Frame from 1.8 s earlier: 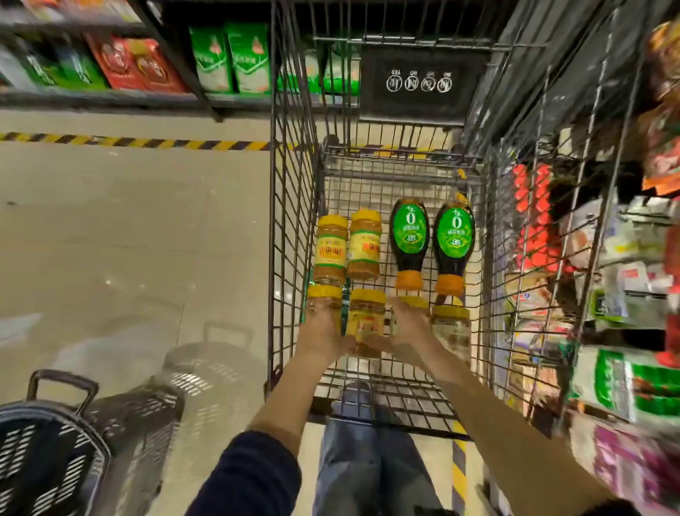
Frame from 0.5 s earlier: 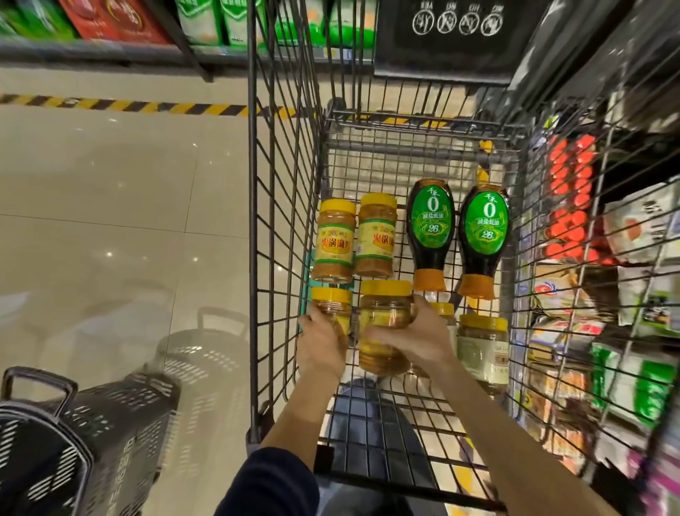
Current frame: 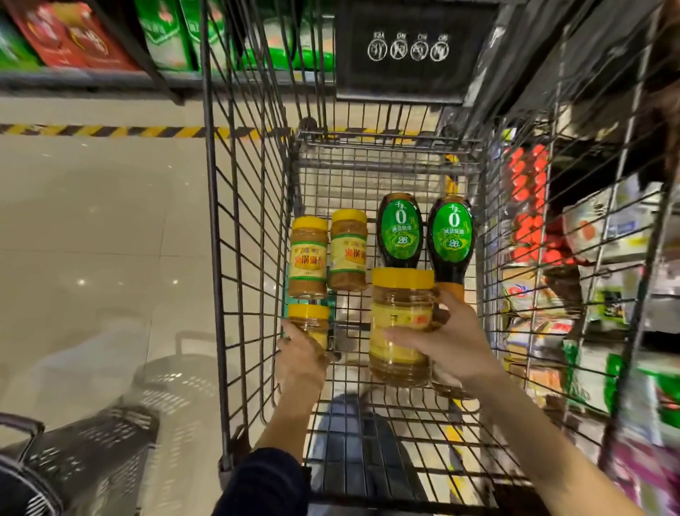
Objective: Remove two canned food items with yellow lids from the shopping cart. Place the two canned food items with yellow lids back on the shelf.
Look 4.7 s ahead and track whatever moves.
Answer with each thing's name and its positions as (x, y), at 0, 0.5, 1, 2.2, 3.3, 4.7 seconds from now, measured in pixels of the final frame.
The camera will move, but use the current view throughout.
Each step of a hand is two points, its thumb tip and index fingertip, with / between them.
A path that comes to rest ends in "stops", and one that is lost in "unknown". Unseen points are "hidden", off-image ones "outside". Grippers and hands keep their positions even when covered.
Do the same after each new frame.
yellow-lidded jar with yellow label: (308, 331) (325, 329) (360, 335) hidden hidden hidden
yellow-lidded jar with yellow label: (402, 326) (428, 331) (562, 376) hidden hidden hidden
left hand: (333, 360)/(284, 321) (355, 352)/(317, 336) (436, 401)/(338, 302) unknown
right hand: (382, 342)/(402, 301) (407, 343)/(431, 298) (523, 436)/(576, 281) unknown

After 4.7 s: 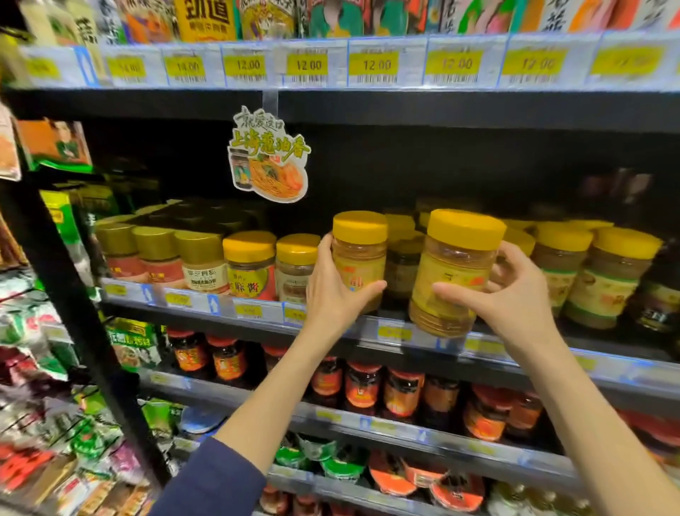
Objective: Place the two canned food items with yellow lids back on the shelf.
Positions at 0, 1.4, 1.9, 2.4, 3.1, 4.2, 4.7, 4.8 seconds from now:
yellow-lidded jar with yellow label: (359, 261) (359, 278) (359, 275) (355, 275) (350, 279) stops
yellow-lidded jar with yellow label: (455, 272) (462, 286) (458, 287) (447, 284) (434, 278) (426, 268) (406, 277) (405, 279)
left hand: (388, 281)/(336, 230) (383, 297)/(334, 253) (378, 296)/(329, 249) (372, 295)/(321, 241) (445, 227)/(427, 169) (445, 253)/(447, 210) (423, 275)/(430, 229) (422, 277)/(428, 231)
right hand: (435, 290)/(467, 234) (442, 303)/(470, 246) (440, 304)/(469, 246) (430, 299)/(459, 246) (408, 290)/(454, 242) (445, 324)/(455, 267) (465, 371)/(475, 336) (465, 370)/(476, 336)

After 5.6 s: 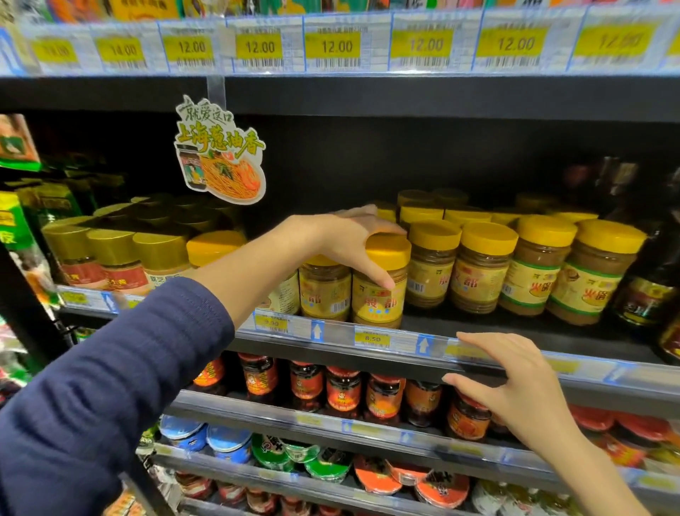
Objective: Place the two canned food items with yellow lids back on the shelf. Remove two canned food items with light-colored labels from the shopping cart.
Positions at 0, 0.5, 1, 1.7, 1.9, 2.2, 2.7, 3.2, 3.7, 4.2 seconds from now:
left hand: (394, 283)/(405, 226) (144, 306)/(145, 252) outside outside outside outside outside outside outside outside
right hand: (440, 383)/(454, 338) (229, 341)/(250, 267) outside outside outside outside outside outside outside outside

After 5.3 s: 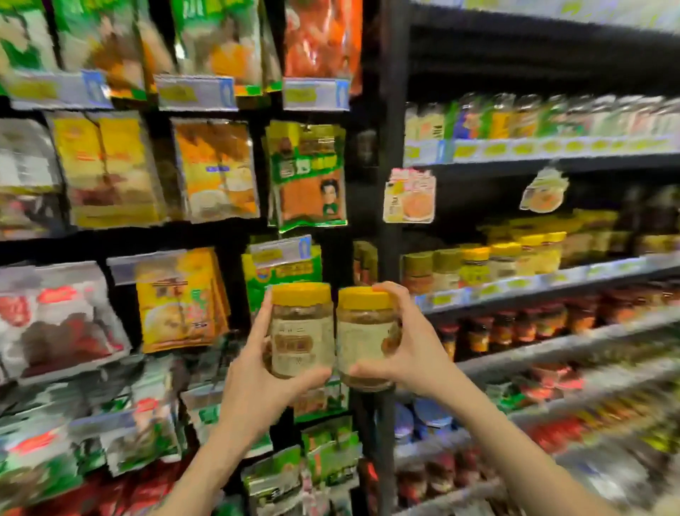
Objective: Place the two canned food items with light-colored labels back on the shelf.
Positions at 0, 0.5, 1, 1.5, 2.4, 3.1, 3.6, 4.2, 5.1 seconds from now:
short yellow-lidded jar with cream label: (302, 331) (543, 280) outside (637, 226) (578, 245) (572, 250) (606, 244) (575, 249) (574, 250)
short yellow-lidded jar with cream label: (368, 336) outside outside outside outside outside (674, 228) (654, 231) (601, 243)
right hand: (340, 368)/(362, 286) outside outside outside outside outside/(668, 204) outside/(662, 206) (654, 247)/(645, 208) (595, 259)/(596, 223)

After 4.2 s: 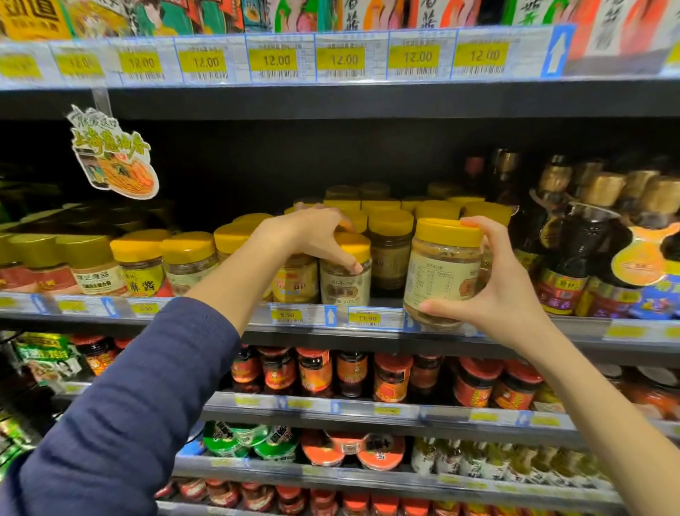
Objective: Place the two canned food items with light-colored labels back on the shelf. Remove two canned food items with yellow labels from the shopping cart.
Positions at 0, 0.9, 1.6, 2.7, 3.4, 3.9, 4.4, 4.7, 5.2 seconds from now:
short yellow-lidded jar with cream label: (444, 272) (396, 270) (399, 272) (399, 275) (390, 273) hidden hidden hidden hidden
left hand: (363, 265)/(353, 225) (389, 249)/(378, 210) (411, 257)/(405, 212) (402, 268)/(400, 225) (210, 338)/(217, 292) outside unknown
right hand: (418, 308)/(455, 218) (373, 296)/(405, 231) (390, 306)/(437, 225) (445, 347)/(447, 313) (339, 337)/(340, 299) outside outside outside outside

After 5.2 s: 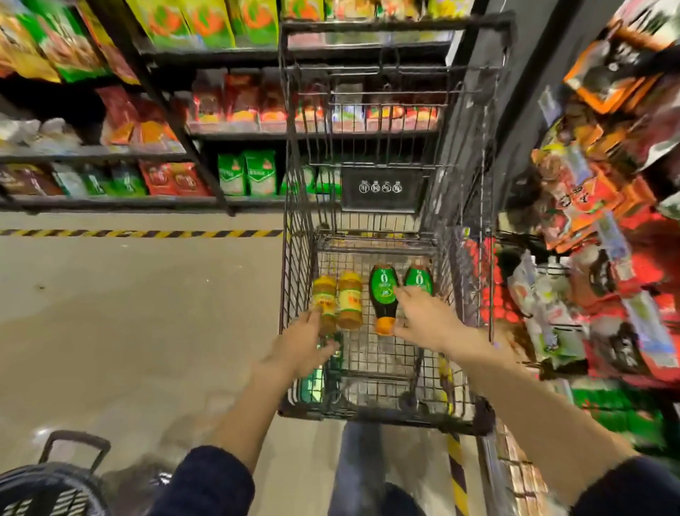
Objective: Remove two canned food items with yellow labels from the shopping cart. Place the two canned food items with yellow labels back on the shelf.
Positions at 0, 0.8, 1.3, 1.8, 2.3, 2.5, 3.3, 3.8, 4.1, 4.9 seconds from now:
tall jar with green-edged yellow label: (324, 302) (324, 302) (326, 303) (325, 303) (328, 294) (336, 280) (490, 169) hidden hidden hidden
tall jar with green-edged yellow label: (350, 300) (350, 300) (351, 300) (350, 299) (354, 291) (367, 279) (637, 213) hidden hidden hidden
left hand: (338, 337)/(318, 302) (336, 318)/(315, 307) (339, 319)/(313, 314) (338, 319)/(315, 309) (345, 304)/(325, 300) (354, 293)/(335, 285) (510, 249)/(469, 164) unknown
right hand: (388, 322)/(395, 284) (345, 312)/(362, 304) (338, 318)/(348, 316) (337, 313)/(347, 307) (344, 305)/(357, 295) (356, 295)/(367, 284) (576, 271)/(627, 221) unknown

